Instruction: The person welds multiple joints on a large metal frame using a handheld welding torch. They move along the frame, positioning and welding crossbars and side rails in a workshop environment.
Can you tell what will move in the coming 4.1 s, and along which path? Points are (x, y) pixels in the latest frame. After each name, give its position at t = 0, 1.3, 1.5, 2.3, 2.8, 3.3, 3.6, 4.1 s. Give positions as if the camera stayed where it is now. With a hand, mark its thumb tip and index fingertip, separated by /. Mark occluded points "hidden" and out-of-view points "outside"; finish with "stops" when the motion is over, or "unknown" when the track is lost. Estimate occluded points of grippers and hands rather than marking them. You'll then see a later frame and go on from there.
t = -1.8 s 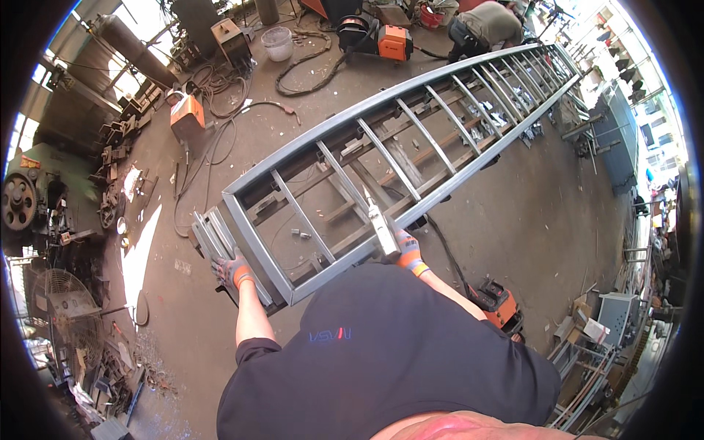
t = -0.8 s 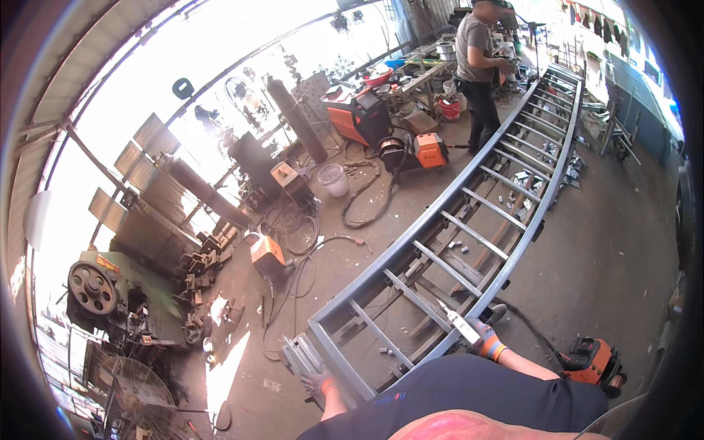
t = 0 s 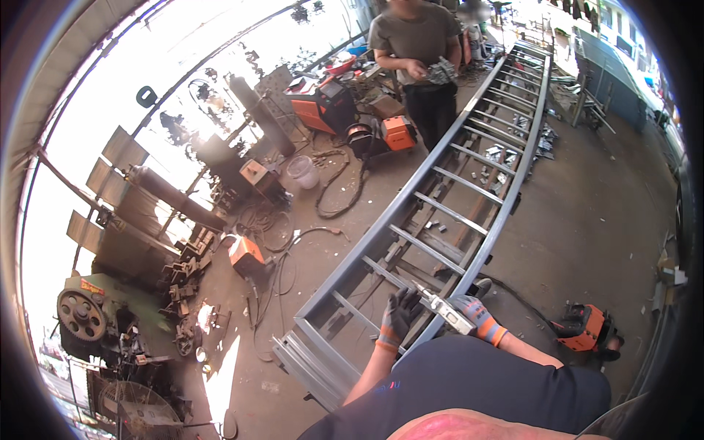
white handheld welding torch: (450, 313) (493, 297) (495, 306) (456, 353) (405, 348) (380, 357) stops
leaf-patterned metal ornament: hidden (333, 312) (333, 312) (318, 304) (358, 334) (350, 330) (353, 329) (356, 332)
left hand: (387, 298)/(401, 292) (400, 314)/(412, 307) (371, 317)/(358, 318) (329, 306)/(324, 306) (368, 333)/(369, 330) (358, 328)/(364, 327) (364, 328)/(370, 325) (361, 332)/(381, 330)
right hand: (453, 325)/(447, 304) (494, 316)/(489, 300) (495, 321)/(490, 304) (451, 367)/(450, 345) (407, 372)/(398, 333) (383, 374)/(375, 346) stops

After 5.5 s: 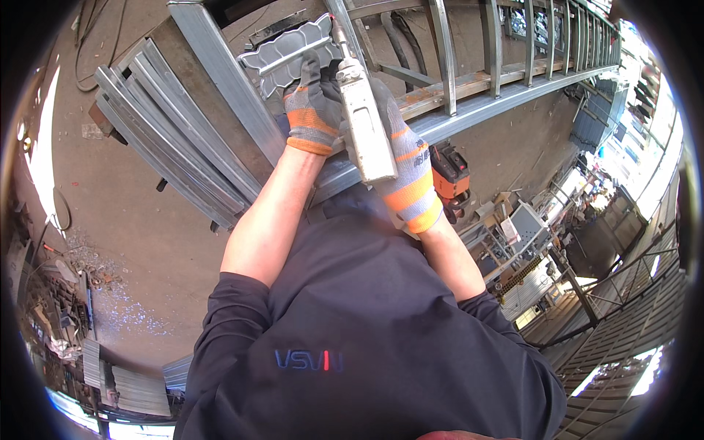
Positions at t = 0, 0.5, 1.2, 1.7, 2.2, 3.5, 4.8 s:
white handheld welding torch: (362, 119) (359, 117) (359, 115) (359, 116) (362, 119) (370, 157) (369, 157)
left hand: (311, 59)/(323, 62) (304, 57)/(332, 66) (304, 57)/(333, 71) (304, 56)/(335, 71) (305, 57)/(329, 66) (306, 56)/(310, 53) (310, 56)/(319, 61)
right hand: (357, 151)/(366, 110) (356, 143)/(362, 97) (354, 148)/(360, 119) (352, 147)/(357, 121) (360, 153)/(369, 117) (368, 188)/(383, 141) (368, 185)/(378, 145)

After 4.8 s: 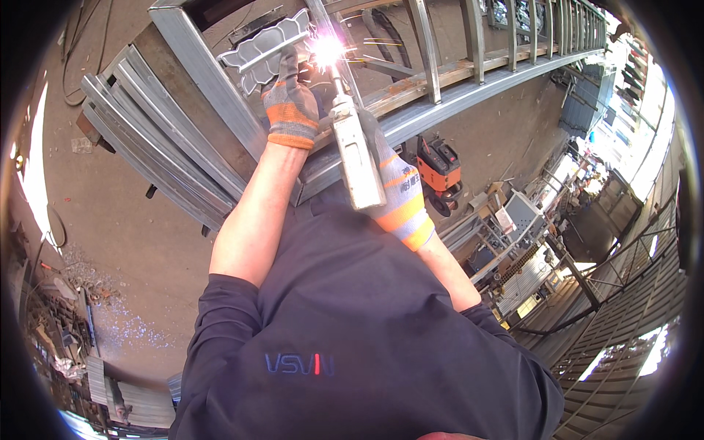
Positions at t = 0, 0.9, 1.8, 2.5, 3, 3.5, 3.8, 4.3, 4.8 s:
white handheld welding torch: (354, 150) (315, 118) (303, 128) (297, 137) (295, 139) (300, 139) (333, 162) (334, 156) (335, 153)
left hand: (290, 53)/(299, 58) (276, 113)/(288, 91) (247, 121)/(273, 100) (248, 104)/(272, 78) (251, 104)/(269, 79) (258, 99)/(275, 73) (263, 117)/(297, 104) (270, 132)/(307, 120) (272, 131)/(312, 121)
right hand: (355, 178)/(363, 136) (315, 155)/(302, 93) (319, 156)/(300, 107) (310, 161)/(296, 110) (309, 163)/(291, 107) (314, 167)/(300, 112) (344, 184)/(325, 133) (345, 173)/(325, 122) (345, 183)/(329, 129)

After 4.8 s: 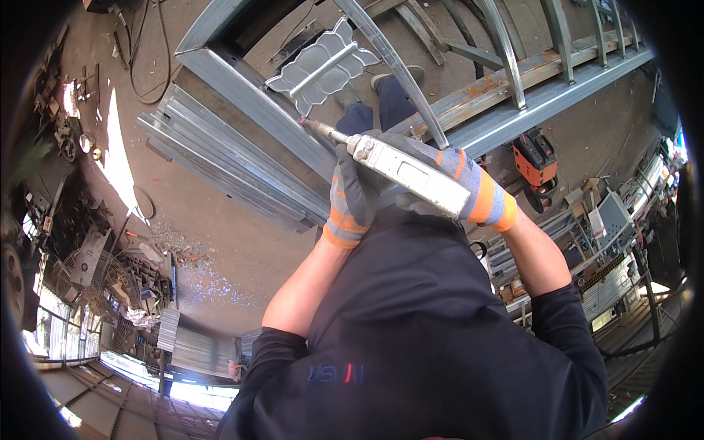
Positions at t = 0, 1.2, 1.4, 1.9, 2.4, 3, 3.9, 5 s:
white handheld welding torch: (403, 173) (401, 178) (401, 178) (400, 178) (404, 180) (559, 194) (640, 165) (602, 31)
left hand: (335, 150)/(381, 134) (338, 154)/(379, 133) (336, 155)/(378, 134) (335, 158)/(379, 134) (339, 157)/(380, 136) (483, 34)/(469, 3) unknown
right hand: (411, 206)/(394, 148) (411, 201)/(387, 147) (413, 201)/(390, 146) (412, 204)/(393, 148) (412, 205)/(396, 149) (545, 209)/(559, 158) (622, 177)/(636, 140) (586, 63)/(606, 20)

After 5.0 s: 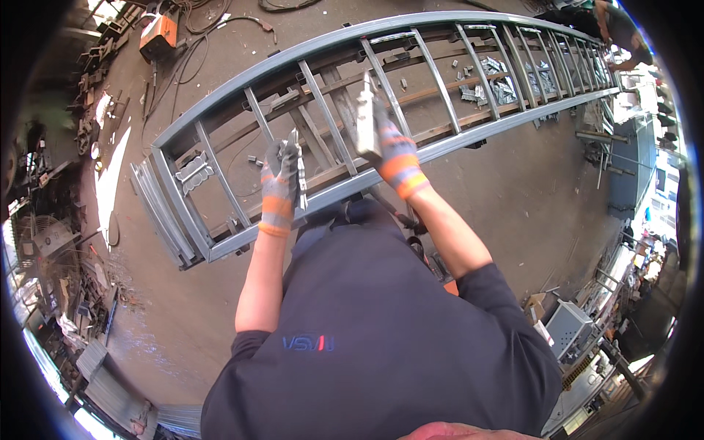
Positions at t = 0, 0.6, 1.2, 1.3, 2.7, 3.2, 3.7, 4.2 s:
white handheld welding torch: (365, 119) (342, 102) (343, 102) (343, 102) (343, 102) (343, 102) (340, 105) (373, 164)
leaf-patterned metal ornament: (298, 167) (267, 178) (252, 182) (252, 186) (311, 188) (297, 185) (292, 144) (303, 126)
left hand: (286, 147)/(287, 139) (241, 161)/(247, 154) (226, 155)/(253, 153) (227, 156)/(255, 155) (300, 205)/(291, 195) (281, 185)/(304, 176) (296, 150)/(304, 145) (316, 132)/(322, 129)
right hand: (369, 156)/(380, 105) (357, 125)/(352, 87) (258, 232)/(280, 207) (260, 233)/(280, 210) (341, 223)/(334, 209) (375, 145)/(373, 118) (356, 130)/(351, 94) (377, 204)/(391, 153)

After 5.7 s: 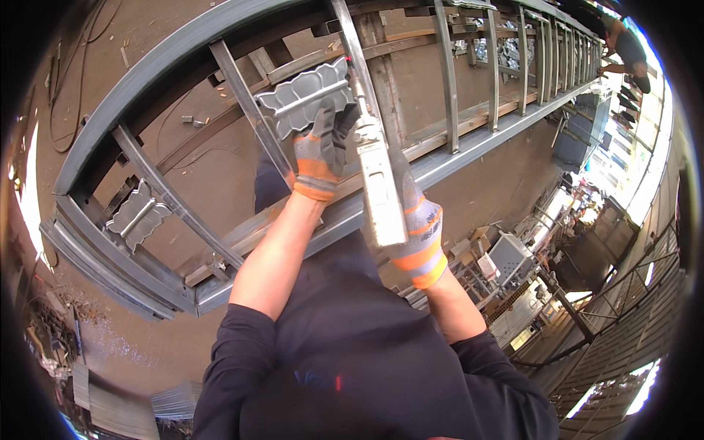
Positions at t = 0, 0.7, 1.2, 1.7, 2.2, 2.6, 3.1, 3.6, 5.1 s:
white handheld welding torch: (378, 179) (367, 166) (367, 165) (369, 165) (370, 164) (371, 164) (386, 209) (381, 206) (378, 208)
left hand: (325, 112)/(339, 105) (313, 108)/(332, 107) (317, 106)/(337, 108) (314, 107)/(329, 105) (315, 106)/(335, 107) (316, 105)/(334, 106) (319, 105)/(325, 93) (322, 106)/(318, 94) (321, 108)/(318, 96)
right hand: (373, 219)/(384, 183) (365, 203)/(375, 176) (362, 204)/(365, 181) (367, 203)/(365, 176) (368, 204)/(364, 178) (368, 201)/(367, 177) (375, 241)/(379, 214) (375, 238)/(377, 217) (377, 229)/(376, 204)

